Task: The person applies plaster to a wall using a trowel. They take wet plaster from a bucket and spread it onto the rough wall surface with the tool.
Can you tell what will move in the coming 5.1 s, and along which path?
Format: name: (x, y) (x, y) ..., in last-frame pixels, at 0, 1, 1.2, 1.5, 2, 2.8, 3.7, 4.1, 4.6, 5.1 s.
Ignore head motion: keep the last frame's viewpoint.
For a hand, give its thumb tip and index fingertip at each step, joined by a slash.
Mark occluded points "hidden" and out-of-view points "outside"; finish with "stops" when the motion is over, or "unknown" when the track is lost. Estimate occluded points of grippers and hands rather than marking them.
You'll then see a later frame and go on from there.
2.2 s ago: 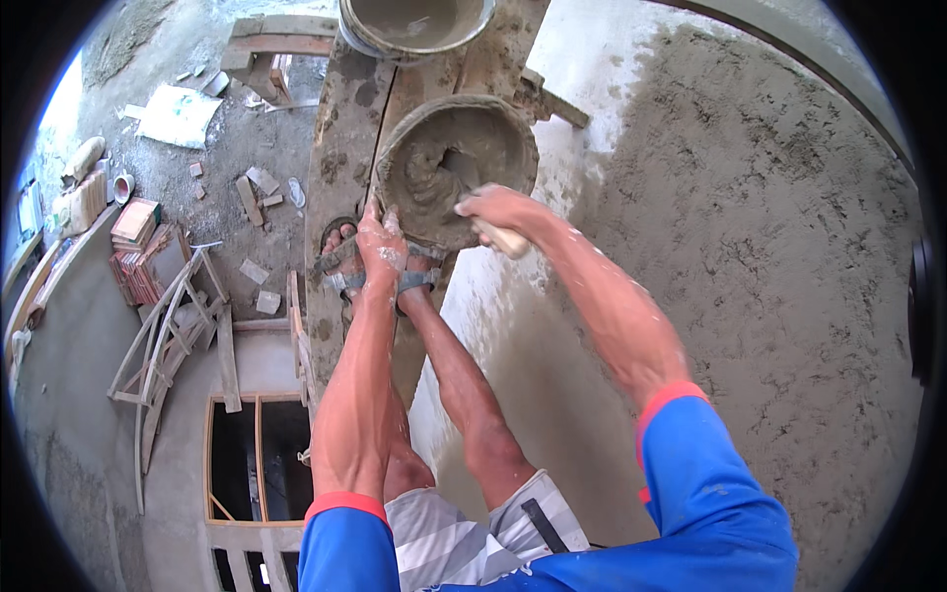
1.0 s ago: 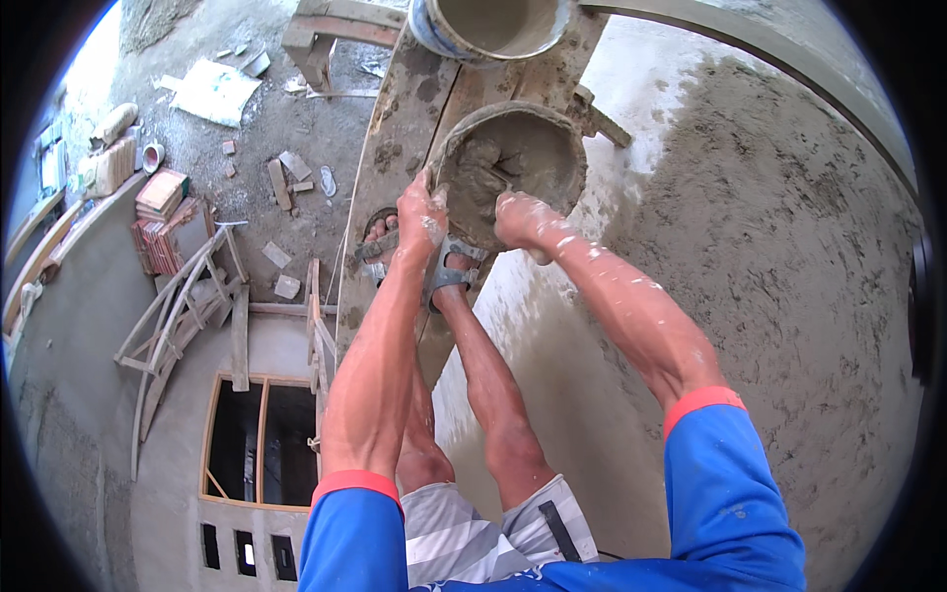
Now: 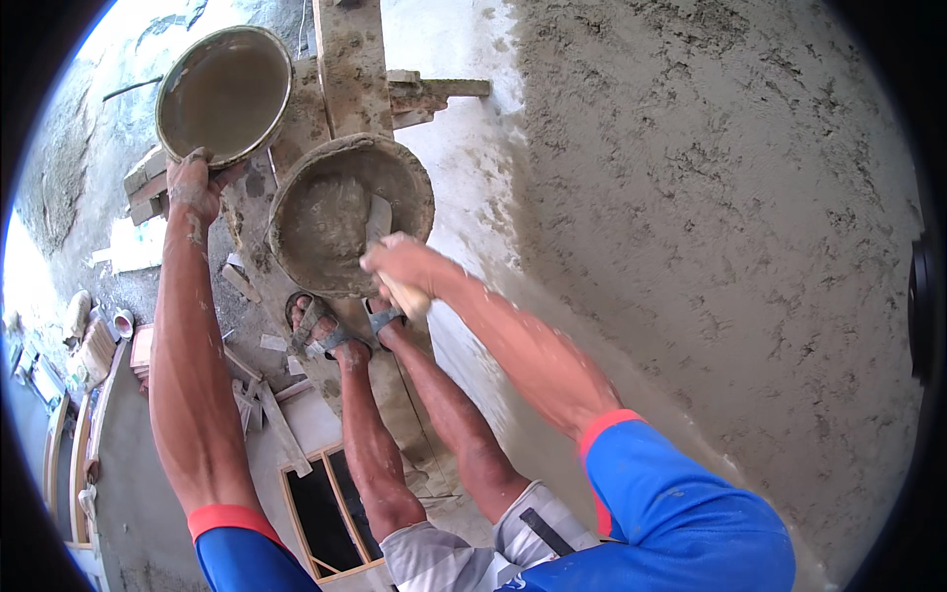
steel trowel with wooden handle: (385, 252) (387, 232) (398, 181) (403, 216) (417, 262) (421, 258) (412, 232) (376, 235) (408, 163) (424, 194)
blue and white plastic bucket: (225, 96) (198, 352) (251, 383) (314, 366) (330, 334) (333, 320) (295, 354) (174, 292) (223, 83) (272, 94)
left hand: (212, 141)/(203, 126) (204, 424)/(173, 386) (249, 446)/(211, 407) (306, 423)/(266, 386) (322, 383)/(279, 352) (330, 358)/(285, 336) (296, 414)/(260, 385) (189, 368)/(160, 338) (207, 113)/(190, 113) (226, 125)/(218, 108)
right hand: (368, 272)/(375, 272) (389, 267)/(389, 258) (410, 224)/(415, 220) (416, 260)/(419, 250) (392, 315)/(415, 287) (394, 297)/(420, 271) (427, 272)/(428, 251) (386, 275)/(392, 255) (434, 220)/(429, 196) (417, 221)/(424, 222)

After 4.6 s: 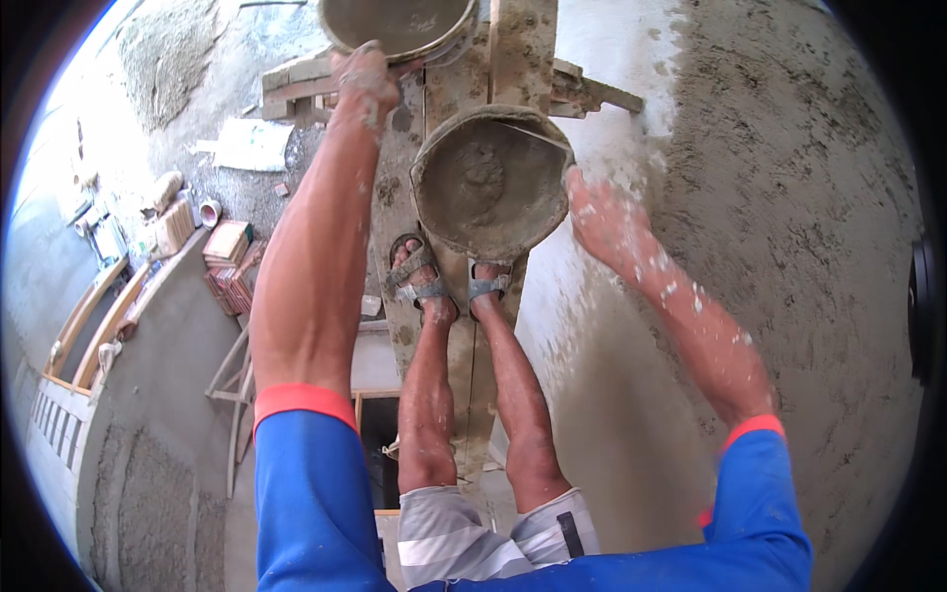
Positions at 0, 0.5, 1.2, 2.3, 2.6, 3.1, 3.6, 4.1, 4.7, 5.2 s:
steel trowel with wooden handle: (559, 152) (562, 186) (505, 254) (504, 202) (512, 203) (530, 211) (531, 156) (512, 241) (532, 237) (503, 209)
blue and white plastic bucket: (402, 21) (447, 48) (432, 63) stops
left hand: (375, 44)/(354, 39) (390, 61)/(384, 44) (435, 201)/(418, 174) (440, 192)/(421, 164) (446, 192)/(428, 160) (442, 195)/(423, 165) stops
right hand: (569, 212)/(569, 189) (549, 208)/(554, 212) (495, 244)/(490, 237) (524, 231)/(528, 215) (527, 238)/(527, 227) (568, 227)/(561, 218) (560, 181)/(564, 177) (502, 250)/(494, 245) (531, 258)/(529, 238) (523, 244)/(521, 235)

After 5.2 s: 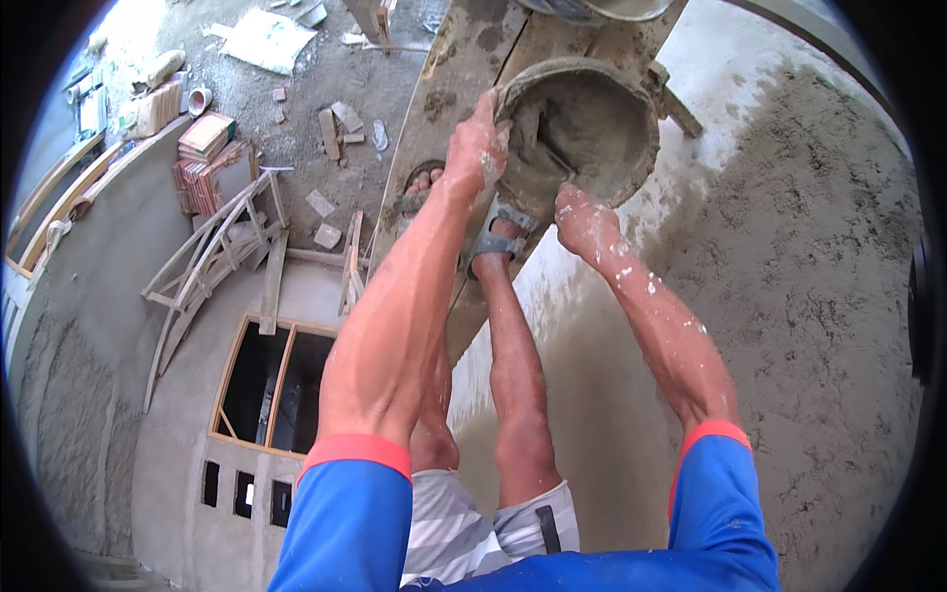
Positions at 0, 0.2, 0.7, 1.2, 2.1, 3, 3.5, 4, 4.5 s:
steel trowel with wooden handle: (562, 170) (550, 174) (601, 124) (563, 163) (623, 145) (566, 211) (567, 156) (560, 170) (600, 134)
blue and white plastic bucket: (599, 7) (599, 7) (599, 7) (599, 7) (599, 7) (599, 7) (599, 7) (599, 7) outside
left hand: (505, 125)/(492, 90) (506, 123)/(493, 87) (510, 123)/(498, 89) (506, 127)/(493, 92) (507, 127)/(495, 94) (502, 125)/(492, 92) (525, 12)/outside outside outside
right hand: (572, 213)/(570, 203) (564, 215)/(564, 206) (601, 153)/(601, 146) (573, 209)/(575, 203) (635, 166)/(639, 170) (557, 236)/(557, 215) (558, 201)/(562, 193) (553, 227)/(557, 218) (584, 176)/(584, 173)

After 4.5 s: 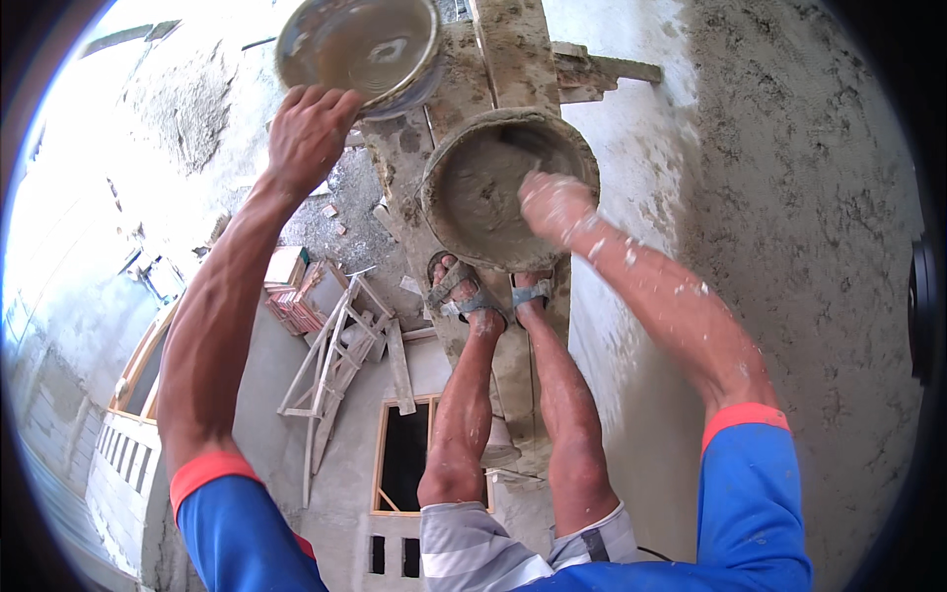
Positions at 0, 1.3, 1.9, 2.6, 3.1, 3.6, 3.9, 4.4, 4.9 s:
steel trowel with wooden handle: (533, 166) (587, 278) (590, 277) (584, 178) (559, 202) (519, 254) (525, 239) (532, 208) (533, 164)
blue and white plastic bucket: (361, 53) (492, 318) (487, 325) (437, 321) (316, 75) (347, 74) (365, 71) stops
left hand: (347, 113)/(347, 111) (480, 398)/(478, 392) (477, 394)/(481, 384) (443, 408)/(442, 401) (336, 131)/(323, 140) (381, 71)/(379, 69) (413, 160)/(365, 151) (450, 236)/(433, 224) (455, 230)/(439, 217)
right hand: (540, 214)/(541, 209) (609, 337)/(608, 318) (609, 336)/(612, 321) (588, 238)/(596, 218) (570, 232)/(566, 227) (511, 264)/(504, 238) (534, 275)/(534, 239) (536, 246)/(532, 226) (557, 205)/(561, 202)

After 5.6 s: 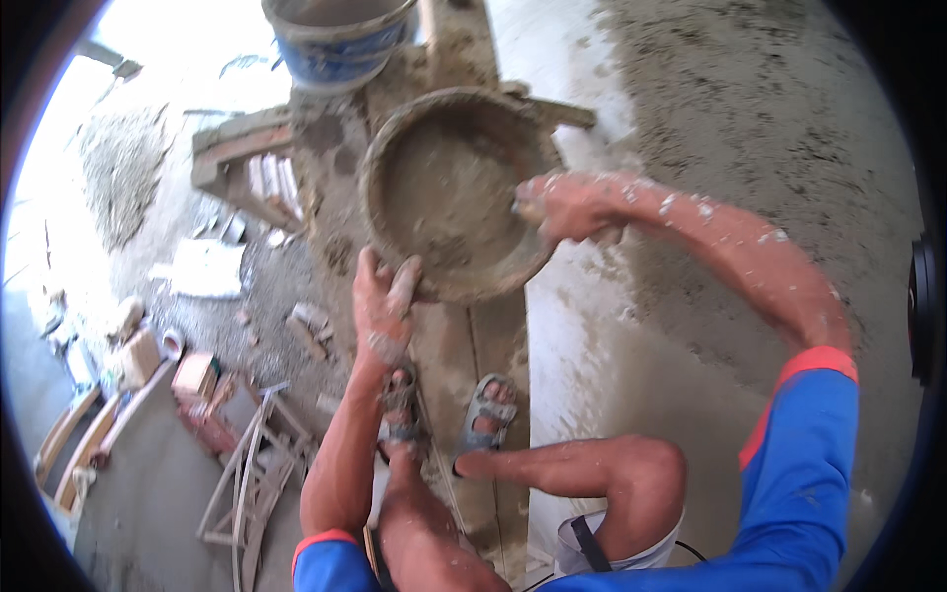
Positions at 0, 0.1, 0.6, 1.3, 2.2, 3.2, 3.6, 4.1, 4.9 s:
steel trowel with wooden handle: (524, 204) (520, 219) (485, 264) (506, 154) (505, 156) (515, 180) (481, 156) (489, 221) (480, 172)
left hand: (409, 266)/(396, 260) (410, 267)/(397, 263) (407, 267)/(395, 256) (408, 261)/(394, 248) (416, 262)/(402, 250) (414, 262)/(396, 255) (403, 257)/(378, 232) stops
right hand: (548, 231)/(537, 215) (546, 242)/(536, 228) (489, 290)/(470, 261) (548, 210)/(535, 186) (539, 200)/(526, 184) (568, 259)/(559, 213) (510, 198)/(509, 194) (498, 263)/(498, 251) (506, 231)/(501, 218)

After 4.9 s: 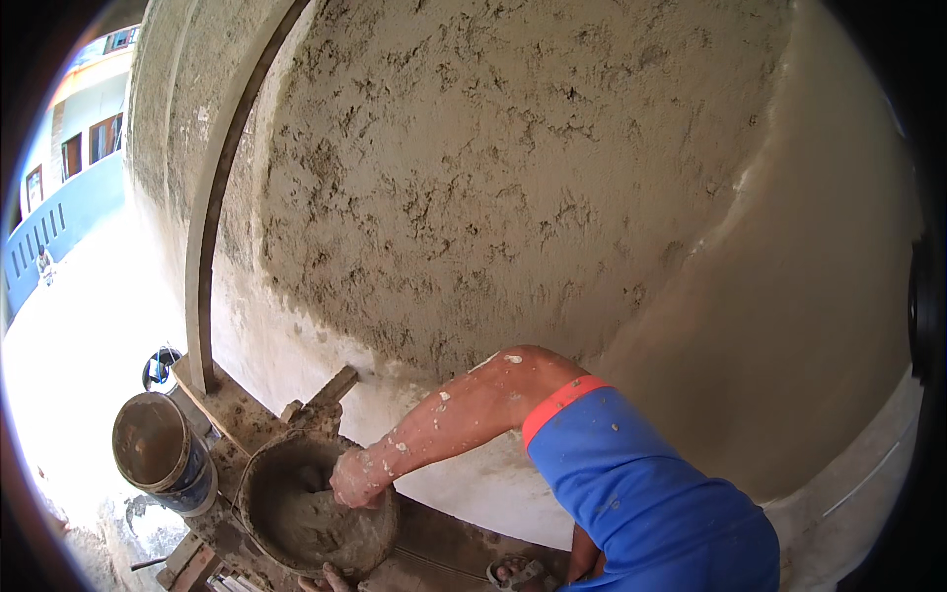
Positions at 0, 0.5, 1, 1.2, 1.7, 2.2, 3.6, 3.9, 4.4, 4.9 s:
steel trowel with wooden handle: (323, 480) (353, 486) (332, 475) (357, 512) (307, 452) (359, 512) (316, 446) (323, 475) (285, 451) (333, 475)
right hand: (373, 494)/(364, 491) (405, 482)/(387, 474) (381, 485)/(377, 480) (385, 519)/(372, 513) (355, 455)/(344, 452) (387, 511)/(379, 507) (373, 443)/(358, 438) (362, 489)/(357, 481) (331, 448)/(324, 443) (356, 466)/(358, 461)

